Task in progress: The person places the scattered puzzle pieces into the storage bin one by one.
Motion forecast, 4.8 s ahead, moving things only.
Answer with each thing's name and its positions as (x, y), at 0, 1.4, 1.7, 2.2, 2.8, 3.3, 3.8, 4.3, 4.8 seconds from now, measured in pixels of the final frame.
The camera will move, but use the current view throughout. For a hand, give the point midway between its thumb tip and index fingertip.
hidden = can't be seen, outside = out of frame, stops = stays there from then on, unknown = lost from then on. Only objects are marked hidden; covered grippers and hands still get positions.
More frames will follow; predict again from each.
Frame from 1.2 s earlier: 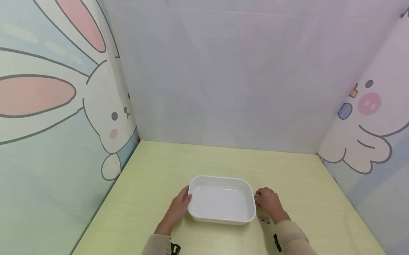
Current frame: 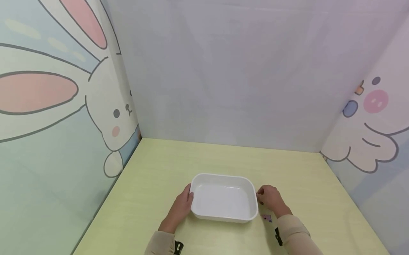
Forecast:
small pink puzzle piece: hidden (224, 179) (214, 182) (205, 186) (203, 188) (200, 190) stops
right hand: (260, 199) (224, 183) (215, 186) (206, 190) (204, 192) (203, 194) (205, 193) (229, 180) (256, 181)

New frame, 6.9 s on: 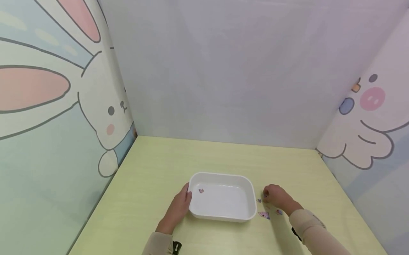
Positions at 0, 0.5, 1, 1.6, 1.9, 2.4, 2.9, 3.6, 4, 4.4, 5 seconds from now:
purple triangular puzzle piece: (265, 196) (267, 193) (267, 186) (260, 180) (252, 178) (240, 179) (228, 181) (218, 187) (214, 189) hidden hidden
right hand: (266, 201) (266, 198) (265, 191) (258, 185) (250, 184) (238, 185) (227, 187) (219, 192) (217, 193) (215, 194) (213, 195)

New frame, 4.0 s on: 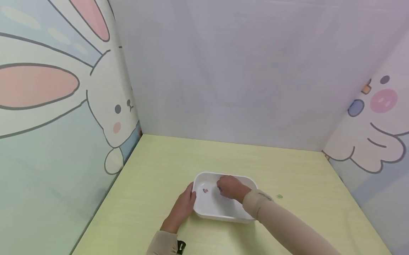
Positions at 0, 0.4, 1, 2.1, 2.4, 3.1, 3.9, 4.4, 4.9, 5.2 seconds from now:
right hand: (223, 193) (220, 194) (218, 195) (217, 193) (218, 189) (234, 179) (260, 180) (275, 184) (281, 192) (282, 196)

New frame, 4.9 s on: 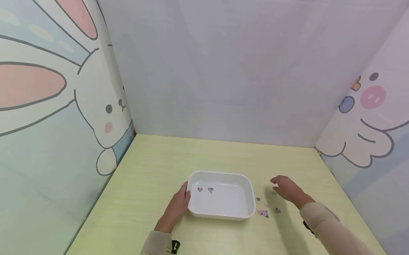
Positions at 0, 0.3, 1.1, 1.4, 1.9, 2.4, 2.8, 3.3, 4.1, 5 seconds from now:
green puzzle piece: (274, 193) (274, 193) (274, 192) (274, 192) (274, 192) (274, 192) (274, 191) (268, 185) (260, 178) (242, 176)
right hand: (274, 189) (276, 193) (276, 197) (275, 197) (275, 196) (276, 196) (276, 194) (270, 188) (261, 181) (243, 179)

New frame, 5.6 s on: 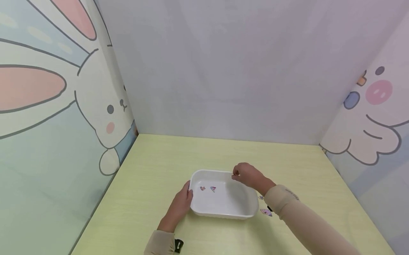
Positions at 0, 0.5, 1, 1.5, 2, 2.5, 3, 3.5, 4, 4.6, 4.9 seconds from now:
green puzzle piece: (234, 177) (228, 181) (224, 185) (222, 188) (221, 189) hidden hidden hidden (223, 189) stops
right hand: (234, 180) (229, 184) (226, 188) (225, 192) (224, 192) (223, 192) (223, 193) (223, 193) (223, 190) (226, 187) (228, 184)

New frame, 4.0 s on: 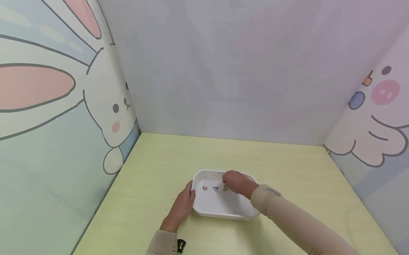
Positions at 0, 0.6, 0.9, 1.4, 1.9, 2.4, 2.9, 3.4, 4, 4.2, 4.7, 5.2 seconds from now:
right hand: (226, 190) (229, 187) (231, 184) (236, 179) (247, 177) (259, 178) (264, 186) (266, 196) (266, 201) stops

